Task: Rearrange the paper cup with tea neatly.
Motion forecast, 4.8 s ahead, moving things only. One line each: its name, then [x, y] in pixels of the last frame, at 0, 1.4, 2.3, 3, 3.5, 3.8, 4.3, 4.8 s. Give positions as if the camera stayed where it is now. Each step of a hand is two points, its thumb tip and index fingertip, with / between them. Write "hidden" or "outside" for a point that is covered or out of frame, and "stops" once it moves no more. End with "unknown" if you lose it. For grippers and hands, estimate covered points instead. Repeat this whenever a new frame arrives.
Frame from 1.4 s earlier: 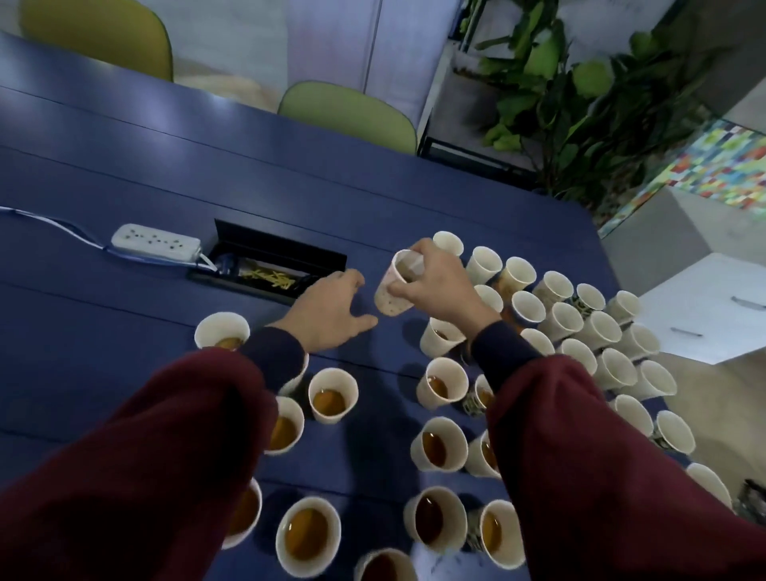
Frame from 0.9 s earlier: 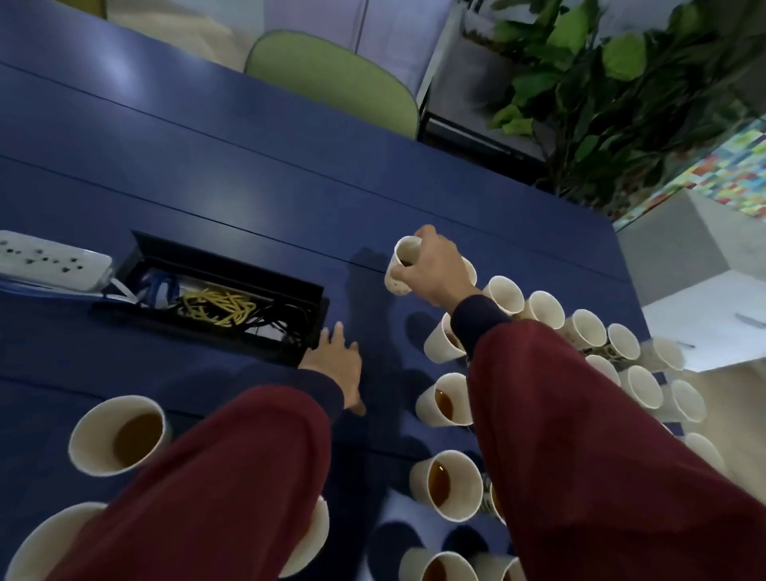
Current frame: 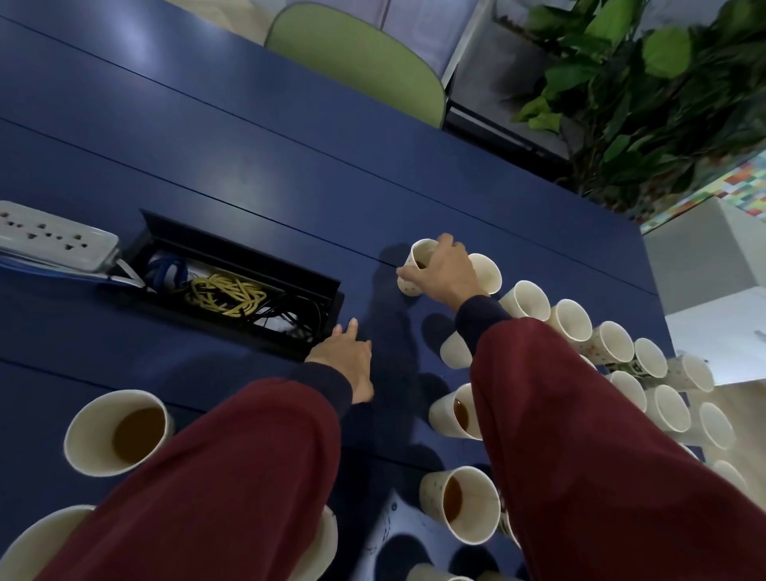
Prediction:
white paper cup with tea: [318, 545] [330, 519] [400, 342] [411, 319] [417, 323] stops
white paper cup with tea: [228, 498] [228, 498] [228, 498] hidden hidden hidden [328, 475] [405, 400]
left hand: [358, 388]/[367, 341] [332, 527]/[334, 482] [358, 394]/[333, 344] [326, 437]/[316, 390] [302, 491]/[284, 427] [226, 506]/[250, 459] [348, 508]/[331, 431] outside/[258, 509]
right hand: [401, 270]/[437, 246] outside/[344, 464] [387, 350]/[422, 326] [396, 323]/[433, 308] [391, 384]/[448, 343] [319, 479]/[371, 403] [282, 522]/[339, 426] [387, 409]/[426, 396]

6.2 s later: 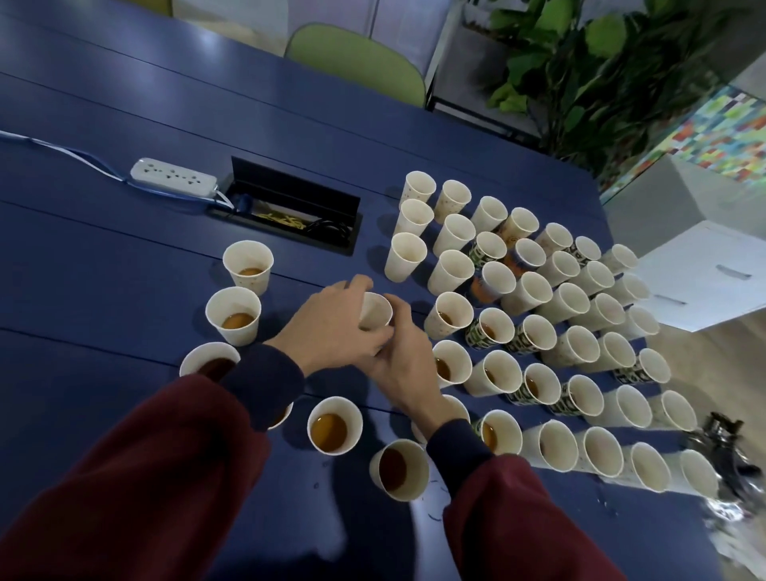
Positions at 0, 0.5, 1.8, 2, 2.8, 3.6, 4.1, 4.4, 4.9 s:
white paper cup with tea: [373, 313] [396, 300] [402, 305] stops
white paper cup with tea: [334, 425] [345, 423] [355, 356] [364, 358] [386, 362] [387, 352] stops
white paper cup with tea: [280, 413] [280, 413] [280, 413] [280, 413] [281, 394] [282, 396] [311, 379] [348, 394] [434, 387]
left hand: [392, 325]/[373, 287] [371, 435]/[364, 366] [385, 373]/[353, 338] [389, 374]/[359, 341] [310, 398]/[271, 367] [292, 414]/[281, 379] [317, 393]/[303, 352] [361, 414]/[353, 347] [409, 492]/[391, 419]
right hand: [344, 347]/[380, 298] [386, 307]/[409, 300] [383, 370]/[391, 317] [371, 415]/[372, 349] [378, 376]/[396, 339] [375, 367]/[403, 329] [318, 438]/[349, 361] [306, 441]/[359, 363] [410, 402]/[456, 368]

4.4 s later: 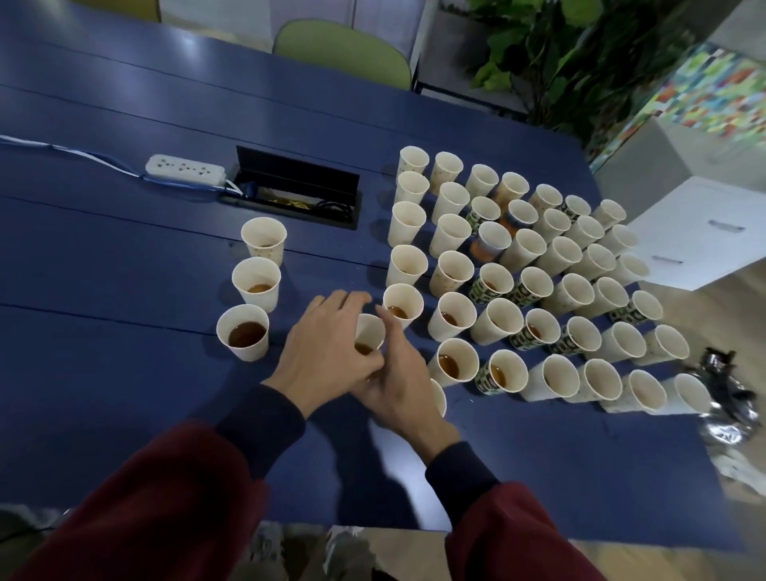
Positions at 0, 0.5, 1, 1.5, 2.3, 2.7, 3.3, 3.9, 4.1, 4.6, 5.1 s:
white paper cup with tea: [367, 335] [445, 326] [433, 341] [398, 366] [392, 368] stops
white paper cup with tea: [436, 399] [424, 407] [397, 403] [330, 384] [340, 343] [340, 292] [346, 212] [353, 212] stops
white paper cup with tea: [264, 240] [264, 240] [264, 240] [264, 240] [264, 240] [264, 240] [277, 234] [282, 237] [284, 234] [287, 232] [316, 227]
left hand: [381, 346]/[369, 291] [429, 417]/[407, 359] [401, 421]/[383, 394] [342, 392]/[313, 374] [355, 352]/[325, 327] [357, 296]/[337, 268] [294, 243]/[268, 213] [286, 241]/[275, 218] [289, 239]/[277, 217] [293, 236]/[282, 213] [326, 233]/[317, 209]
right hand: [335, 372]/[375, 306] [423, 335]/[461, 303] [412, 349]/[442, 318] [386, 381]/[409, 354] [342, 390]/[362, 306] [322, 321]/[344, 268] [334, 217]/[360, 206] [345, 221]/[367, 215] [349, 220]/[371, 213] [342, 231]/[380, 207] [300, 261]/[324, 223]

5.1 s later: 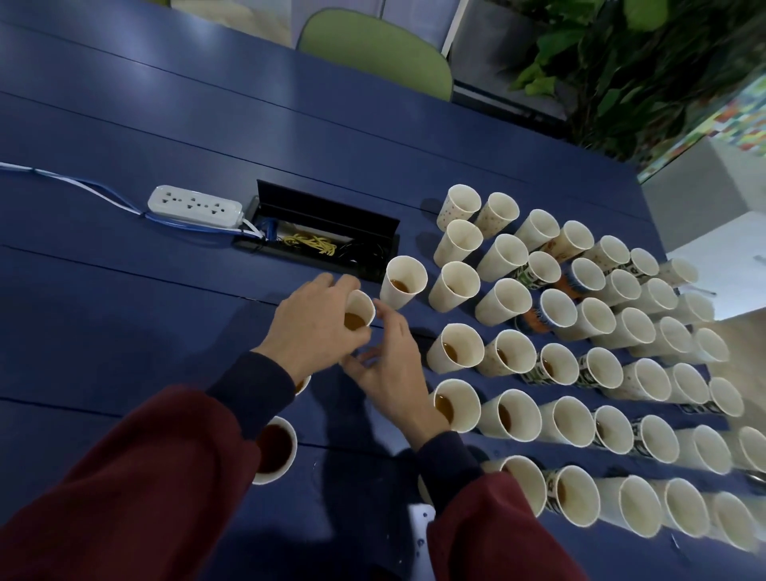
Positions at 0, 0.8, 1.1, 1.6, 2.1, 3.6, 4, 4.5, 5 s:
white paper cup with tea: [402, 281] [402, 281] [402, 281] [402, 281] [397, 280] [383, 272] [383, 275] stops
white paper cup with tea: [357, 313] [385, 338] stops
white paper cup with tea: [300, 385] [300, 370] [308, 361] [329, 348] [336, 356] stops
left hand: [371, 327]/[359, 290] [311, 387]/[300, 343] [317, 376]/[305, 350] [341, 362]/[330, 331] [348, 368]/[338, 331] [356, 368]/[344, 327] [357, 369]/[344, 328] [355, 370]/[343, 329] [342, 373]/[339, 334]
right hand: [335, 356]/[365, 303] [364, 347]/[399, 330] [363, 350]/[399, 334] [369, 337]/[420, 311] [383, 294]/[404, 253] [365, 291]/[395, 247] [378, 284]/[391, 255] [372, 284]/[395, 251] [377, 289]/[384, 260]

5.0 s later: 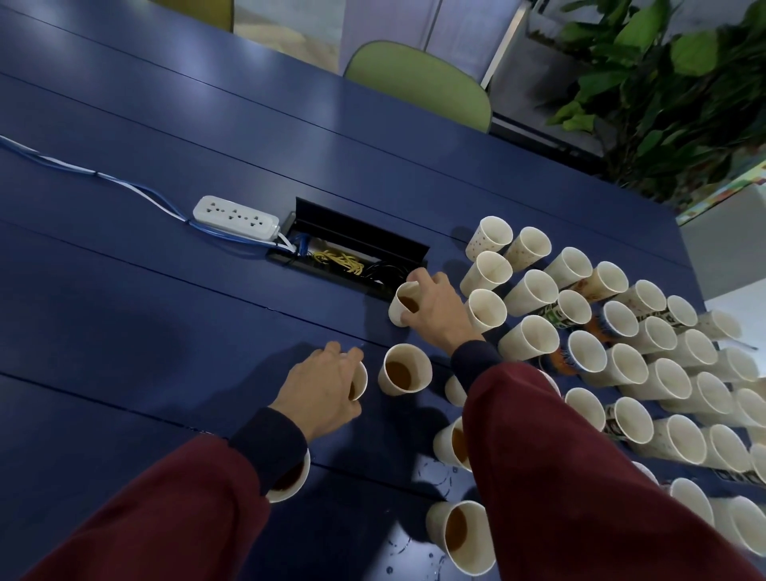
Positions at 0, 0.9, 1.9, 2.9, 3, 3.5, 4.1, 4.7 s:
white paper cup with tea: [406, 303] [389, 357] [389, 357] [389, 357] [389, 357] [402, 364] [390, 369] [466, 439]
white paper cup with tea: [405, 370] outside outside outside stops
white paper cup with tea: [356, 379] [636, 567] outside stops
white paper cup with dark tea: [291, 477] [291, 477] [291, 477] [291, 477] [291, 477] [291, 477] [299, 449] [372, 490]
left hand: [360, 396]/[360, 356] outside/[647, 520] outside outside [625, 560]/[610, 541] [362, 434]/[313, 384] [295, 481]/[297, 441] [376, 539]/[376, 496]
right hand: [402, 314]/[411, 286] outside/[755, 551] outside outside outside/[714, 562] [421, 423]/[434, 376] [385, 388]/[390, 354] [481, 518]/[498, 451]

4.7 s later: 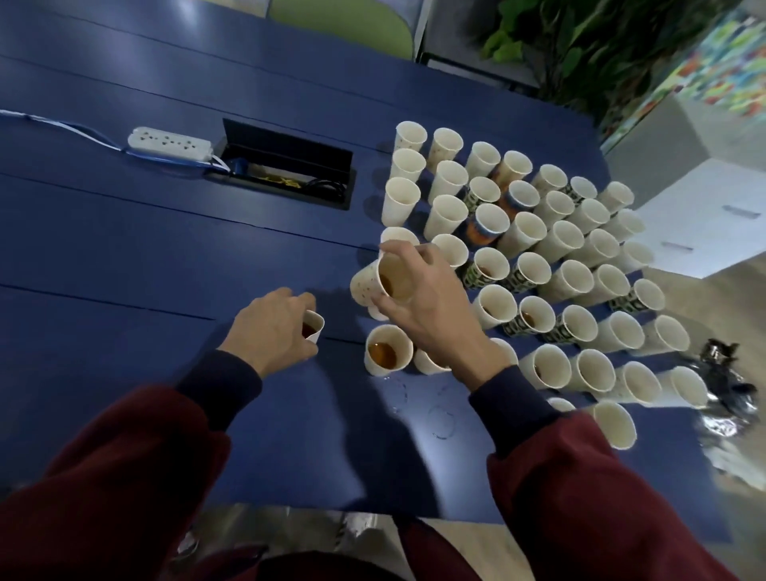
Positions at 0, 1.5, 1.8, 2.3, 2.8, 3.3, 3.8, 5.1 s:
white paper cup with tea: [383, 279] [485, 414] [489, 418] [497, 421] stops
white paper cup with tea: [560, 406] [560, 406] [560, 406] [560, 406] [560, 406] [560, 406] [560, 406] [571, 434]
white paper cup with dark tea: [310, 326] [458, 413] [459, 412] [445, 418] stops
left hand: [309, 345]/[308, 319] [478, 434]/[461, 383] [478, 431]/[464, 383] [487, 403]/[468, 374] [477, 380]/[465, 366] [503, 311]/[490, 294] [564, 368]/[551, 352] [590, 453]/[583, 412]
right hand: [374, 296]/[383, 247] [485, 440]/[494, 388] [488, 449]/[499, 389] [503, 420]/[511, 389] [494, 398]/[502, 372] [518, 351]/[519, 322] [601, 374]/[610, 363] [597, 452]/[609, 416]

